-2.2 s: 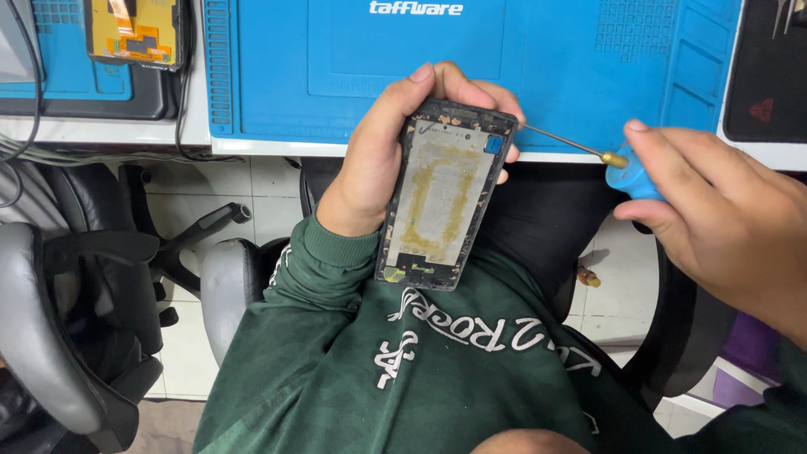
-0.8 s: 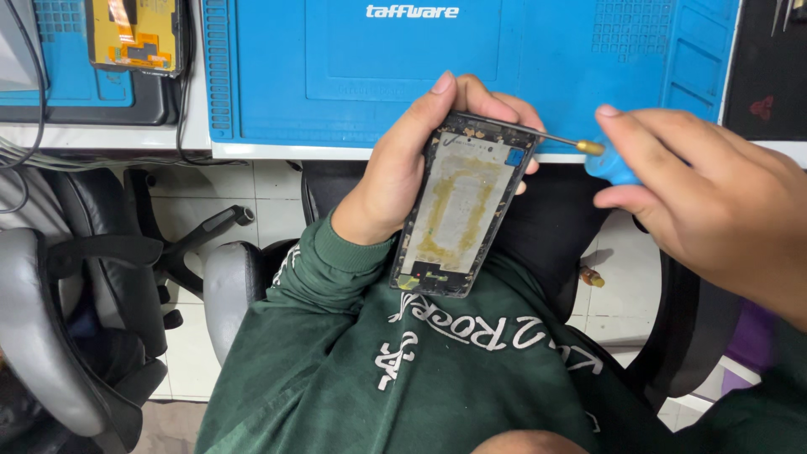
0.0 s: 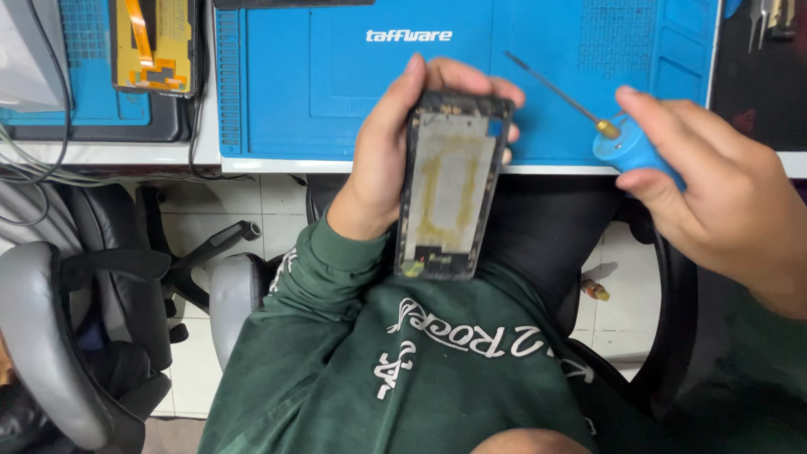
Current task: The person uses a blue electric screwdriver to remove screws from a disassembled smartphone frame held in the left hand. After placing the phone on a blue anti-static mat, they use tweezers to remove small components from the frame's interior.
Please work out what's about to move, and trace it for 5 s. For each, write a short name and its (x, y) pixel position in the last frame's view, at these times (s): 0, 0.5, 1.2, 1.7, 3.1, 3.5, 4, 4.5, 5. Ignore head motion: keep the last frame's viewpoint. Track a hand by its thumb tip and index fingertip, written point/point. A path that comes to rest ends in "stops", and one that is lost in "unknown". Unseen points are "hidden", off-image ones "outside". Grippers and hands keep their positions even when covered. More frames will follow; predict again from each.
disassembled smartphone frame: (451, 184) (456, 80) (457, 55) stops
blue electric screwdriver: (634, 151) (592, 128) (575, 161) (565, 169) (415, 218) (414, 218) (415, 217) (420, 225) (413, 248)
cream utility knife: (782, 18) (782, 18) (782, 18) (782, 18) hidden outside (696, 7) (548, 119) (699, 39)
left hand: (411, 56)/(477, 91) outside (485, 122)/(480, 96) (435, 122)/(438, 102) (447, 136)/(467, 147) (449, 131)/(470, 143) (447, 120)/(468, 133) (462, 137)/(485, 150) (465, 159)/(496, 163)
right hand: (608, 184)/(625, 93) (576, 147)/(573, 88) (557, 184)/(549, 116) (548, 199)/(537, 128) unknown

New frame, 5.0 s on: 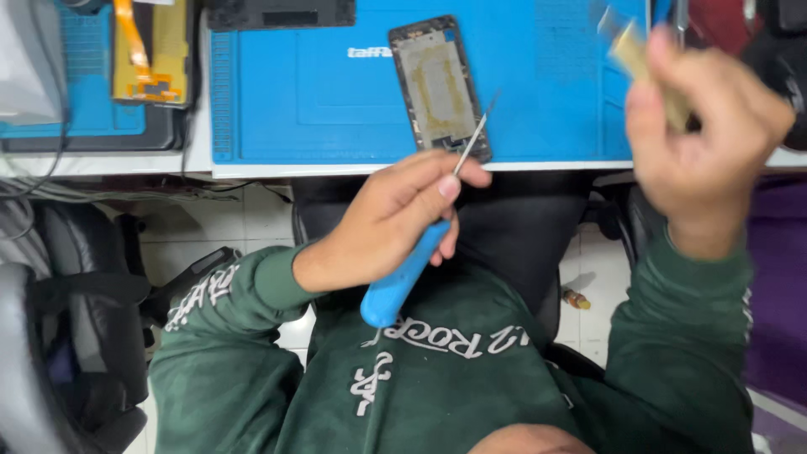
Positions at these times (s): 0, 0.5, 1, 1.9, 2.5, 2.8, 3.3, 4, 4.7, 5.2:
cream utility knife: (647, 72) (641, 46) (648, 46) (548, 144) (531, 164) (621, 54) (538, 129) (608, 61) (662, 53) (562, 87)
left hand: (454, 182)/(483, 185) (455, 182)/(482, 188) (456, 187)/(487, 188) (446, 177)/(466, 180) (445, 179)/(458, 194) (447, 181)/(458, 195) (444, 171)/(453, 173) (456, 189)/(445, 197) (449, 184)/(439, 191) (449, 184)/(437, 190)
right hand: (606, 90)/(615, 61) (624, 72)/(625, 43) (618, 82)/(615, 54) (551, 155)/(560, 134) (538, 178)/(547, 154) (604, 91)/(607, 67) (546, 141)/(553, 112) (598, 95)/(607, 79) (644, 49)/(653, 10) (566, 105)/(572, 80)

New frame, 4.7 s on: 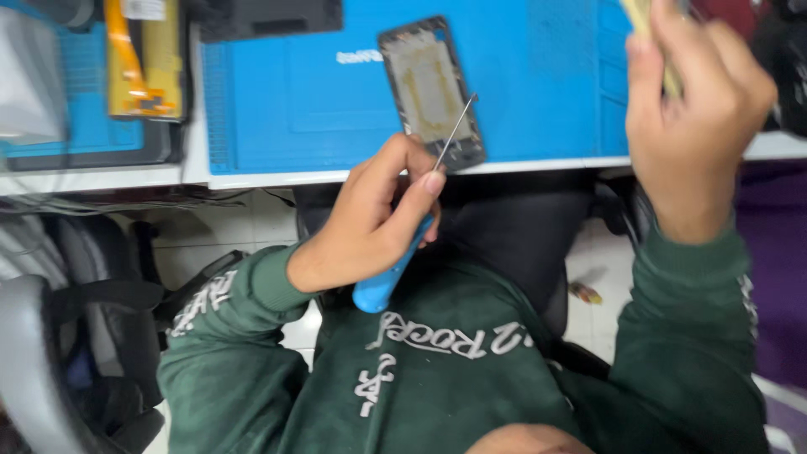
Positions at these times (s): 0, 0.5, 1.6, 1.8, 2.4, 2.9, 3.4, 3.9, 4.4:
blue electric screwdriver: (396, 261) (391, 260) (399, 236) (447, 221) (519, 201) (570, 173) (589, 122) (595, 118) (583, 114)
cream utility knife: (651, 38) (547, 77) (685, 36) stops
left hand: (438, 180)/(429, 187) (439, 180)/(427, 186) (409, 144)/(409, 144) (437, 157)/(431, 156) (380, 169)/(378, 158) (198, 64)/(206, 77) (259, 160)/(269, 177) (496, 227)/(514, 189) (474, 205)/(445, 195)
right hand: (635, 34)/outside (556, 95)/(561, 69) (594, 88)/(622, 35) (446, 261)/(444, 160) (504, 242)/(487, 175) (542, 208)/(534, 140) (566, 118)/(551, 88) (570, 113)/(557, 80) (557, 103)/(548, 67)

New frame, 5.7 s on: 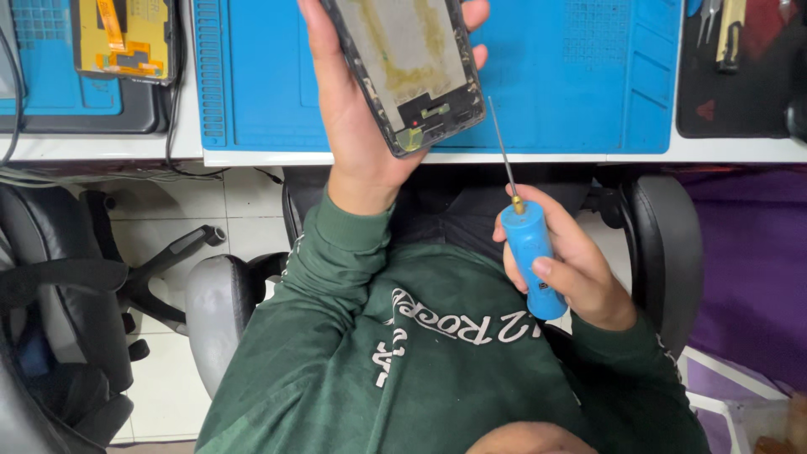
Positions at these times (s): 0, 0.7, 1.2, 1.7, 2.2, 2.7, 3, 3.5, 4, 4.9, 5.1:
disassembled smartphone frame: (403, 50) (398, 57) (414, 67) (427, 89) (409, 88) (413, 92) (439, 107) (430, 134) (417, 133) (442, 137) (445, 138)
blue electric screwdriver: (531, 252) (528, 254) (532, 244) (530, 228) (524, 246) (524, 236) (533, 226) (536, 228) (528, 239) stops
left hand: (301, 13)/outside (283, 18)/(439, 10) (311, 34)/(460, 27) (347, 64)/(470, 51) (327, 56)/(442, 41) (338, 69)/(448, 43) (369, 89)/(476, 70) (357, 113)/(435, 12) (344, 110)/(418, 25) (384, 140)/(442, 52) (380, 137)/(442, 55)
right hand: (536, 260)/(513, 187) (532, 260)/(510, 191) (533, 249)/(517, 177) (530, 236)/(518, 160) (520, 253)/(508, 180) (521, 242)/(511, 165) (530, 235)/(524, 155) (534, 235)/(529, 154) (532, 247)/(517, 167) (527, 245)/(514, 165) (524, 244)/(514, 164)

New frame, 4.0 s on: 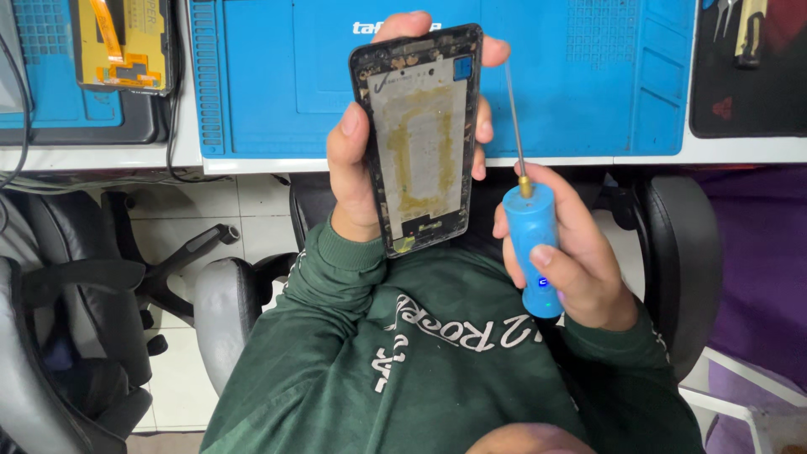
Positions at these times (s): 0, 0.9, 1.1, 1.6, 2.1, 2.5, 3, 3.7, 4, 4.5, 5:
disassembled smartphone frame: (420, 141) (443, 147) (445, 148) (441, 149) (433, 148) (426, 148) (433, 157) (446, 163) (446, 159) (464, 177) (474, 151)
blue electric screwdriver: (533, 242) (529, 241) (528, 239) (532, 233) (563, 225) (622, 204) (649, 178) (643, 173) (652, 173) (645, 132) (650, 89)
left hand: (345, 113)/(422, 23) (386, 145)/(447, 51) (382, 142)/(447, 55) (364, 120)/(442, 53) (362, 89)/(445, 47) (367, 73)/(452, 50) (394, 72)/(479, 62) (417, 80)/(498, 75) (413, 75)/(498, 69) (441, 82)/(530, 67) (464, 43)/(543, 90)
right hand: (537, 251)/(523, 167) (532, 248)/(520, 165) (529, 247)/(521, 164) (526, 244)/(530, 160) (554, 239)/(559, 156) (607, 235)/(617, 142) (641, 208)/(634, 111) (636, 202)/(625, 109) (643, 201)/(634, 108) (634, 164)/(645, 63) (601, 86)/(598, 77)

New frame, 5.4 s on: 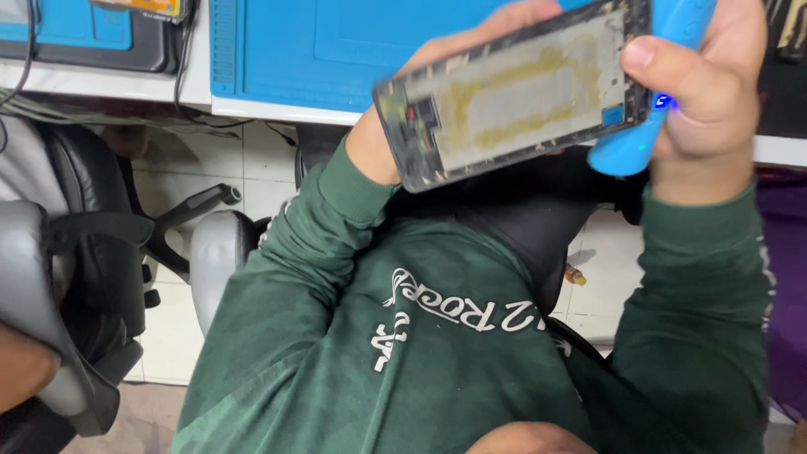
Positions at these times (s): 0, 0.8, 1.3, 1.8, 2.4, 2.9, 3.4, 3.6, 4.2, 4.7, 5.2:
disassembled smartphone frame: (517, 96) (428, 56) (433, 63) (437, 68) (433, 64) (436, 62) (465, 78) (463, 80) (442, 78) (454, 83) (474, 85)
blue electric screwdriver: (662, 69) (597, 226) (592, 226) (587, 215) (591, 213) (587, 212) (587, 199) (586, 195) (556, 222) (560, 214) (563, 198)
left hand: (502, 68)/(542, 40) outside/(488, 5) outside/(497, 19) (343, 9)/(500, 22) (338, 8)/(495, 20) (345, 4)/(498, 16) (363, 44)/(541, 2) (333, 34)/(538, 7) (319, 34)/(491, 1) (349, 63)/outside (389, 78)/(517, 9)
right hand: (628, 52)/outside (599, 239)/(561, 163) (590, 237)/(556, 163) (586, 226)/(556, 149) (586, 224)/(562, 149) (576, 220)/(558, 146) (573, 207)/(559, 133) (571, 204)/(557, 130) (544, 230)/(535, 149) (549, 219)/(540, 138) (552, 203)/(545, 122)

